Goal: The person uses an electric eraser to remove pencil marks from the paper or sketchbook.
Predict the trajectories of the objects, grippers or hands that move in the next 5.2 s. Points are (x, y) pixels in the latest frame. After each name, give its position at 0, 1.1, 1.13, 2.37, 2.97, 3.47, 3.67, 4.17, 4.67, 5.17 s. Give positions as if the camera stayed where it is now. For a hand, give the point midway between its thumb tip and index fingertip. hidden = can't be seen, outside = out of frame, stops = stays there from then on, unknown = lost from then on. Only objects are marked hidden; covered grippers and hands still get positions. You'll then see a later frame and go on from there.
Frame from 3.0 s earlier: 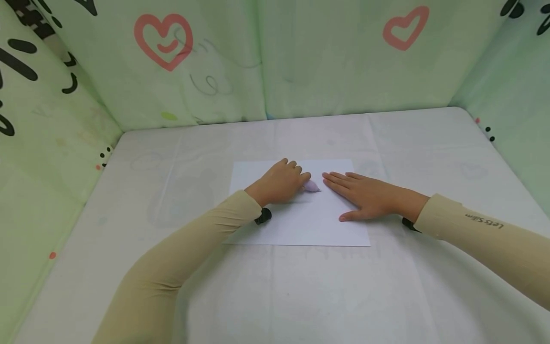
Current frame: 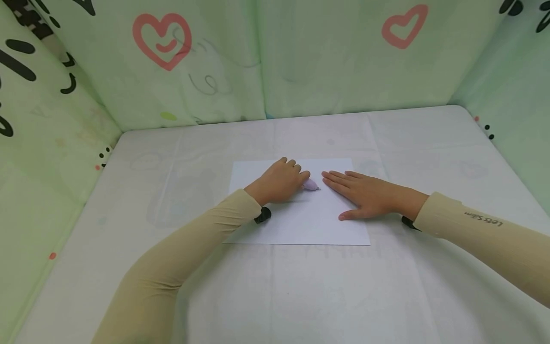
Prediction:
purple electric eraser: (309, 184) (312, 186) (312, 186) (312, 185) (310, 185) (312, 185) (313, 184) (305, 184) (288, 173) (256, 183)
left hand: (310, 182) (312, 182) (312, 182) (311, 181) (310, 181) (312, 182) (313, 181) (305, 181) (286, 176) (255, 184)

